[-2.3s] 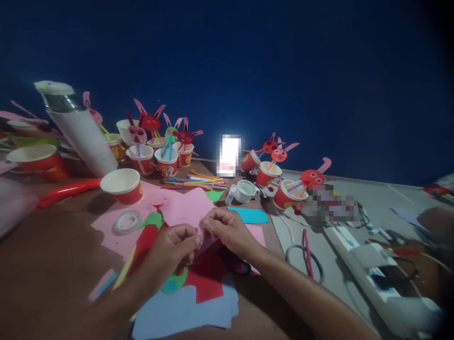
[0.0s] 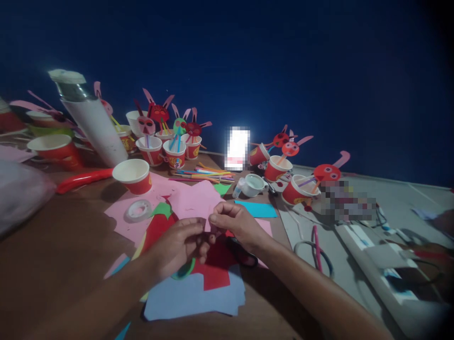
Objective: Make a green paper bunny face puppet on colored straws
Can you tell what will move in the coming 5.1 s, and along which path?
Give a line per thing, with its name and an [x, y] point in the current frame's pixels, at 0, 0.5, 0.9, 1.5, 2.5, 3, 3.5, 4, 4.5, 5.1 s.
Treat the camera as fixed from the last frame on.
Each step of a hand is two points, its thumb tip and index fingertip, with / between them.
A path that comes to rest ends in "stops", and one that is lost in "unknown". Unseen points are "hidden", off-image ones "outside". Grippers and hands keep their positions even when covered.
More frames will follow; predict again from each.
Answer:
small pink paper ear cutout: [208, 224] [208, 226] [213, 217] [208, 217] [208, 223] [206, 222] [207, 221] [201, 217] [197, 213] [186, 206]
left hand: [209, 228]/[211, 232] [208, 230]/[212, 234] [209, 225]/[212, 228] [209, 219]/[203, 222] [207, 227]/[203, 228] [204, 222]/[199, 226] [208, 221]/[203, 224] [201, 218]/[198, 222] [196, 211]/[198, 213] [185, 205]/[184, 207]
right hand: [209, 217]/[217, 224] [210, 222]/[215, 225] [214, 210]/[219, 216] [211, 213]/[213, 220] [214, 227]/[215, 224] [207, 224]/[210, 223] [209, 220]/[212, 220] [215, 214]/[217, 215] [236, 241]/[231, 237] [251, 254]/[240, 248]

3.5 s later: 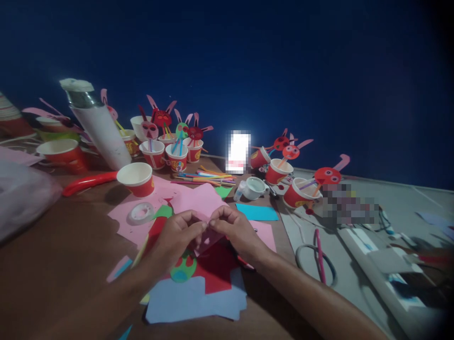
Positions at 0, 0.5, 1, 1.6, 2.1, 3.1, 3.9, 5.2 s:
small pink paper ear cutout: [208, 224] [203, 220] [198, 216] [187, 208] [183, 213] [188, 223] stops
black-handled scissors: [242, 256] [242, 256] [240, 254] [238, 250] [234, 239] [223, 251] stops
left hand: [209, 224]/[204, 227] [203, 221]/[200, 225] [198, 214]/[200, 216] [187, 207]/[185, 210] [185, 215]/[189, 217] [192, 230]/[197, 233] stops
right hand: [210, 222]/[213, 223] [216, 217]/[218, 218] [237, 244]/[232, 240] [252, 257]/[241, 251] [255, 272]/[230, 245] [225, 279]/[226, 269] [227, 279]/[223, 268] [225, 277]/[217, 265]

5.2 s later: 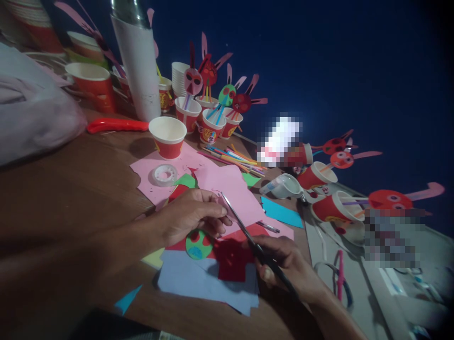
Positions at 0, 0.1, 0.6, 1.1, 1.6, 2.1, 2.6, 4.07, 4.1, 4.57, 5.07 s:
small pink paper ear cutout: [222, 204] [222, 204] [221, 204] [221, 205] [221, 206] [220, 207] [220, 206] [220, 193] [220, 193] [233, 241] [230, 253]
black-handled scissors: [255, 246] [256, 245] [254, 246] [254, 247] [253, 247] [253, 247] [253, 248] [243, 250] stops
left hand: [227, 213]/[228, 217] [227, 212]/[227, 217] [227, 213]/[225, 217] [225, 217]/[227, 220] [226, 217]/[226, 221] [226, 217]/[227, 222] [229, 217]/[227, 222] [221, 195]/[222, 197] [221, 196]/[222, 197] [235, 246]/[232, 248] [229, 255]/[229, 263]
right hand: [254, 273]/[241, 255] [254, 273]/[241, 256] [252, 273]/[240, 256] [253, 276]/[239, 254] [252, 275]/[238, 255] [252, 275]/[239, 257] [250, 274]/[238, 257] [274, 261]/[259, 250] [274, 262]/[259, 251] [269, 263]/[255, 253] [274, 255]/[261, 245]

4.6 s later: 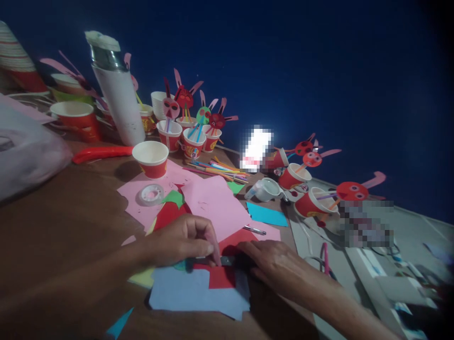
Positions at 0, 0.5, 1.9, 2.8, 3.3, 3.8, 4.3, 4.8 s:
small pink paper ear cutout: [215, 249] [213, 261] [211, 220] [199, 193] [186, 189] [185, 188] [184, 186] [180, 180]
black-handled scissors: [231, 261] [227, 257] [252, 250] [258, 249] stops
left hand: [216, 253]/[214, 256] [212, 263]/[213, 270] [213, 218]/[212, 223] [202, 193]/[200, 196] [184, 189]/[186, 192] [185, 189]/[185, 192] [182, 188]/[183, 190] [178, 183]/[178, 185]
right hand: [257, 266]/[243, 258] [255, 256]/[243, 249] [261, 253]/[254, 241] [227, 255]/[221, 262] [203, 244]/[202, 248] [217, 225]/[216, 232] [196, 254]/[198, 262] [216, 225]/[217, 230]

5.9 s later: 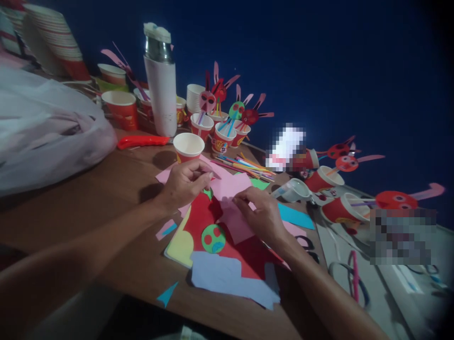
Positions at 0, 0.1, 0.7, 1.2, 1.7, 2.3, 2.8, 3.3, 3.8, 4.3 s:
small pink paper ear cutout: [214, 175] [212, 174] [214, 176] [213, 175] [213, 172] [211, 172] [207, 167] [207, 167] [169, 131] [169, 133]
blue triangular paper scrap: [167, 295] [167, 295] [167, 295] [167, 295] [167, 295] [167, 295] [167, 295] [157, 307] hidden hidden
pink paper scrap with blue strip: [166, 230] [166, 230] [166, 230] [166, 230] [166, 230] [166, 230] [161, 233] [154, 237] [147, 243] [140, 232]
left hand: [212, 176]/[212, 177] [212, 176]/[211, 178] [213, 178]/[212, 180] [212, 176]/[212, 178] [211, 175]/[213, 178] [210, 174]/[210, 177] [206, 170]/[206, 170] [207, 169]/[205, 170] [181, 137]/[178, 138] [179, 140]/[177, 140]
right hand: [235, 198]/[233, 203] [222, 219]/[220, 225] [172, 297]/[175, 298] [234, 202]/[227, 199] [229, 201]/[228, 202] [233, 195]/[230, 196] [170, 226]/[167, 223] [155, 311]/[157, 299] [159, 241]/[159, 240] [160, 198]/[159, 203]

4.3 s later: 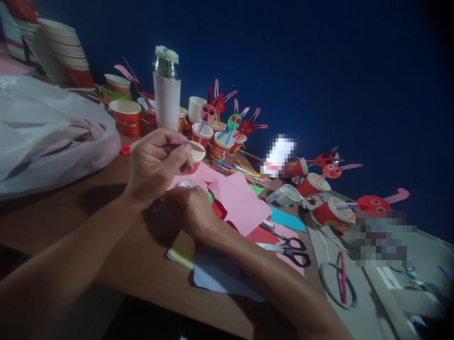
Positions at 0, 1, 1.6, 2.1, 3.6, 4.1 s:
small pink paper ear cutout: [182, 143] [232, 203] [238, 194] [240, 193] [238, 197] [235, 197]
pink paper scrap with blue strip: [150, 232] [138, 208] [134, 201] hidden hidden hidden
left hand: [190, 148]/[189, 148] [235, 201]/[230, 201] [142, 247]/[160, 219] unknown
right hand: [165, 201]/[164, 206] [238, 204]/[237, 206] [245, 199]/[245, 201] [247, 197]/[247, 199] [244, 197]/[243, 200] [251, 202]/[250, 205]

